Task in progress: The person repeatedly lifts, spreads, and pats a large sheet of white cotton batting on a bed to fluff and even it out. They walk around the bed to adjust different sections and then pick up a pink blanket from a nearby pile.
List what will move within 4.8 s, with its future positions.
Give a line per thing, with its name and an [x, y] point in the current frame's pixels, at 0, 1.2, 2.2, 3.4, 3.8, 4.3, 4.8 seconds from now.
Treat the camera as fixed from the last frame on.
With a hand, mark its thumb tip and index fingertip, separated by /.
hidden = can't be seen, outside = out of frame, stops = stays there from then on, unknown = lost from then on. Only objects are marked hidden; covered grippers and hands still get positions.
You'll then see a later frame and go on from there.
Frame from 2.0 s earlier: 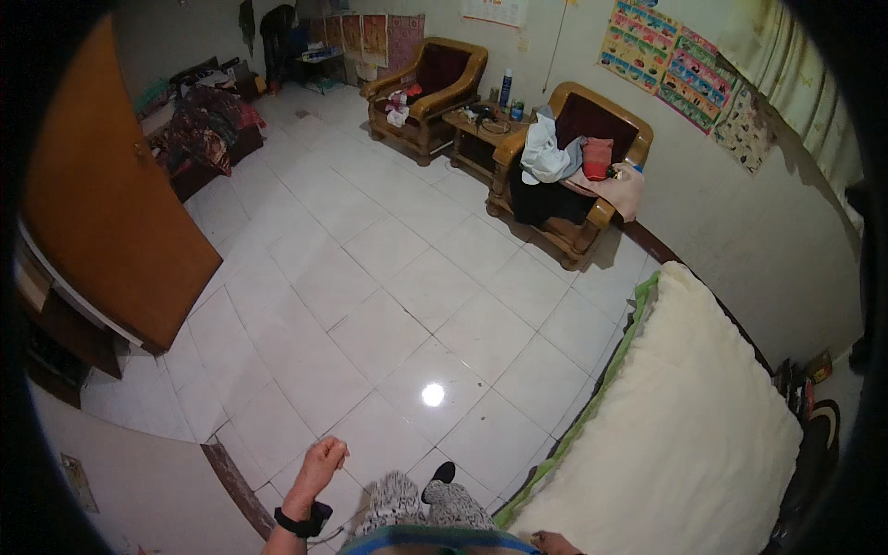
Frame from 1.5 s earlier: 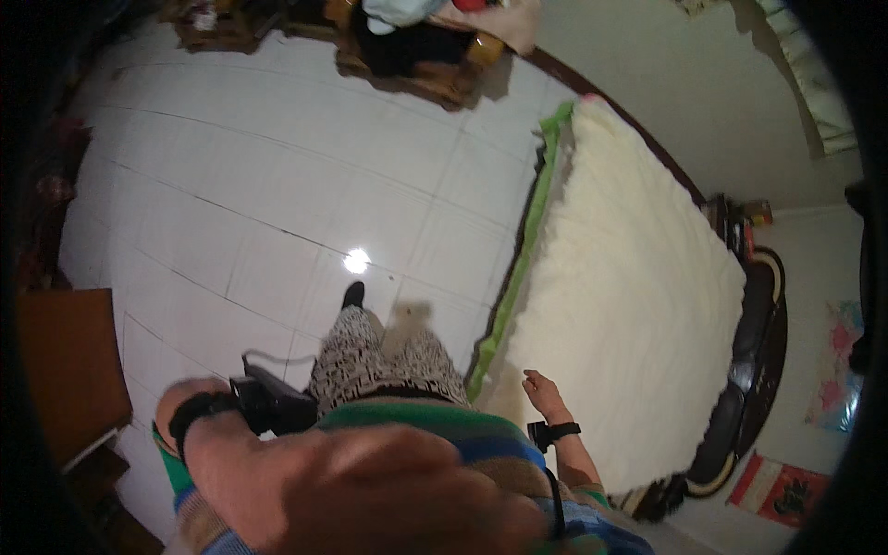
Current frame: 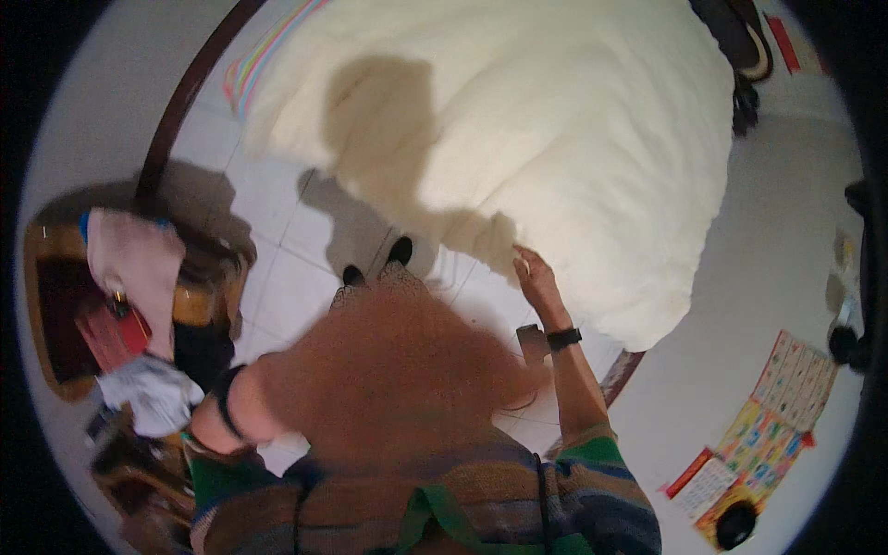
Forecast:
white cotton batting sheet: [527, 139] [527, 139] [568, 149] [582, 185] [567, 183] [563, 206] [586, 206]
left hand: [433, 362]/[500, 328] [525, 193]/[525, 169] [503, 228]/[501, 203] [499, 206]/[486, 188] [508, 200]/[496, 184] [511, 208]/[516, 192] [584, 245]/[593, 224]
right hand: [515, 259]/[516, 244] [575, 192]/[584, 175] [602, 166]/[606, 159] [638, 209]/[647, 205] [602, 232]/[610, 222] [599, 260]/[607, 249] [624, 231]/[629, 225]

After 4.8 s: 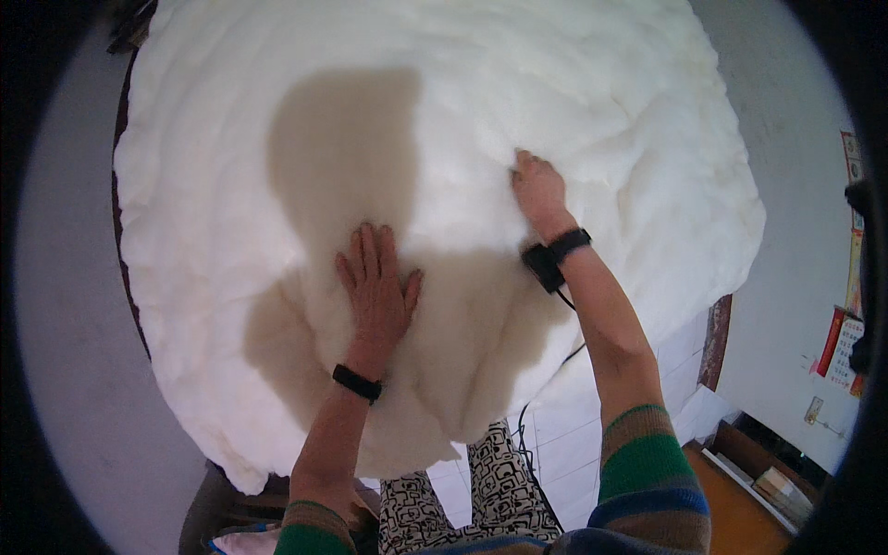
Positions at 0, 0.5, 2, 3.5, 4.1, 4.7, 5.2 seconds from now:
white cotton batting sheet: [430, 187] [440, 185] [113, 416] [106, 323] [101, 222] [139, 202] [127, 191]
left hand: [413, 273]/[384, 232] [430, 275]/[413, 242] [142, 449]/[131, 440] [122, 391]/[126, 385] [113, 346]/[119, 333] [104, 292]/[111, 288] [99, 252]/[106, 249]
right hand: [522, 168]/[524, 150] [494, 168]/[497, 129] [197, 479]/[174, 458] [139, 419]/[139, 412] [90, 351]/[90, 342] [105, 296]/[108, 283] [93, 297]/[93, 284]

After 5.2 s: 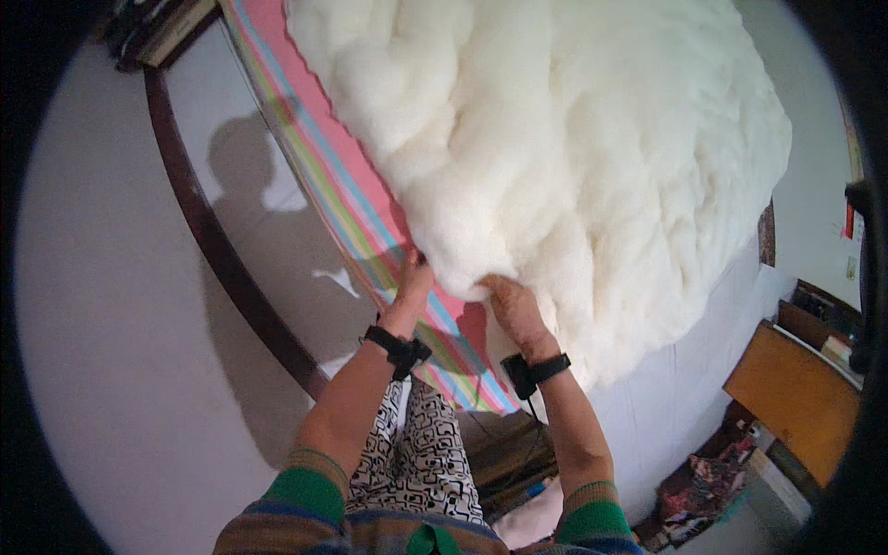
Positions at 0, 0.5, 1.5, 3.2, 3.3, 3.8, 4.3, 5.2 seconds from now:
white cotton batting sheet: [569, 139] [567, 31] outside outside hidden hidden hidden outside
left hand: [439, 246]/[435, 242] [429, 154]/[456, 155] outside outside unknown
right hand: [494, 297]/[481, 281] [535, 340]/[524, 328] [488, 55]/[517, 28] outside outside outside outside outside

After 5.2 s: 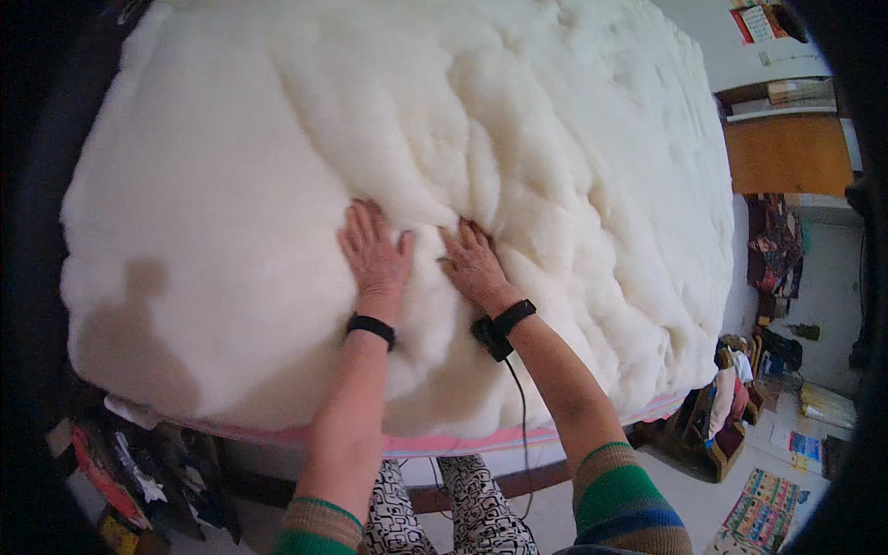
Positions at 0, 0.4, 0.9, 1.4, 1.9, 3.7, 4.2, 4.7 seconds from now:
white cotton batting sheet: [402, 201] [479, 154] [459, 146] [479, 133] [484, 125] [529, 178] [567, 188] [570, 178]
left hand: [405, 234]/[371, 204] [399, 233]/[378, 200] [410, 176]/[402, 165] [418, 169]/[410, 158] [417, 171]/[408, 160] [415, 171]/[408, 162] [432, 167]/[426, 158] [430, 168]/[424, 157]
right hand: [444, 263]/[446, 230] [539, 146]/[539, 124] [517, 152]/[523, 147] [555, 153]/[567, 144] [518, 135]/[524, 119] [540, 247]/[554, 240] [544, 243]/[555, 241] [550, 244]/[559, 242]

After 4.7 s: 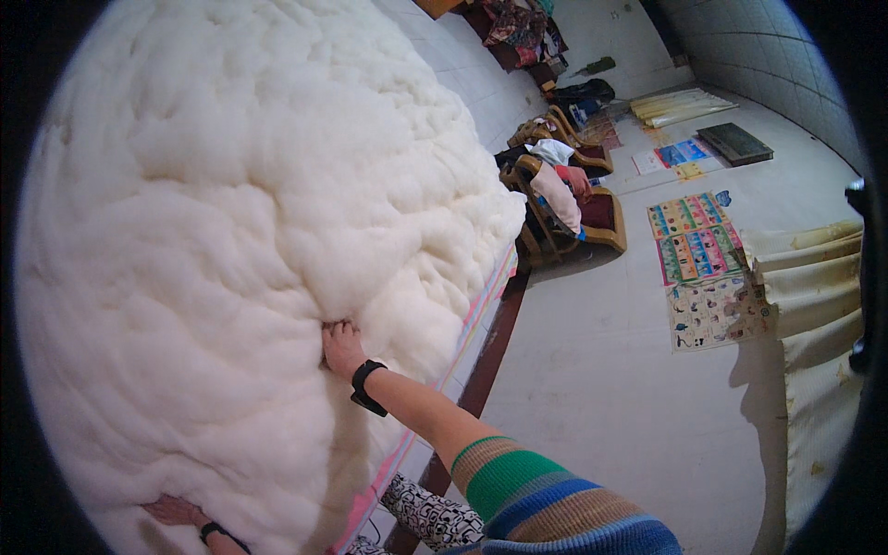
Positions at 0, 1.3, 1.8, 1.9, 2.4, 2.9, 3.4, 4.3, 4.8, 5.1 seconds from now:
white cotton batting sheet: [243, 250] [243, 250] [243, 250] [243, 250] [243, 250] [243, 250] [243, 250] [243, 250] [194, 287] [176, 401]
left hand: [157, 482]/[137, 481] [151, 476]/[128, 475] [161, 492]/[143, 492] [160, 490]/[141, 489] [150, 477]/[129, 482] [162, 492]/[145, 491] [154, 482]/[137, 480] [149, 490]/[134, 488] [159, 498]/[144, 498] [165, 495]/[146, 499]
right hand: [330, 346]/[331, 326] [327, 357]/[328, 331] [327, 353]/[328, 332] [328, 349]/[328, 331] [329, 349]/[331, 332] [328, 349]/[330, 333] [328, 350]/[330, 333] [323, 347]/[326, 333] [321, 365]/[322, 333] [322, 388]/[330, 373]

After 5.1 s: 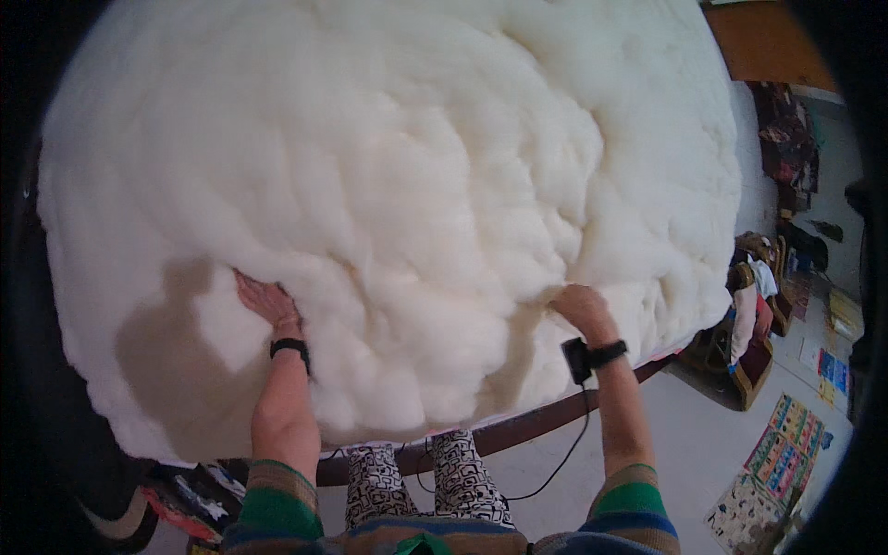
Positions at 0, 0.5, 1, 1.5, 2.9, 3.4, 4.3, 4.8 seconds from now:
white cotton batting sheet: [388, 208] [363, 235] [449, 234] [531, 263] [444, 93] [391, 62] [286, 220] [203, 380]
left hand: [275, 272]/[247, 261] [274, 281]/[247, 269] [276, 276]/[260, 261] [277, 257]/[263, 245] [354, 206]/[318, 187] [354, 221]/[315, 208] [345, 249]/[308, 229] [236, 454]/[203, 454]
right hand: [546, 306]/[557, 299] [420, 211]/[420, 176] [437, 299]/[432, 269] [591, 321]/[608, 304] [615, 213]/[615, 203] [533, 68]/[541, 47] [447, 247]/[432, 199] [486, 545]/[482, 531]

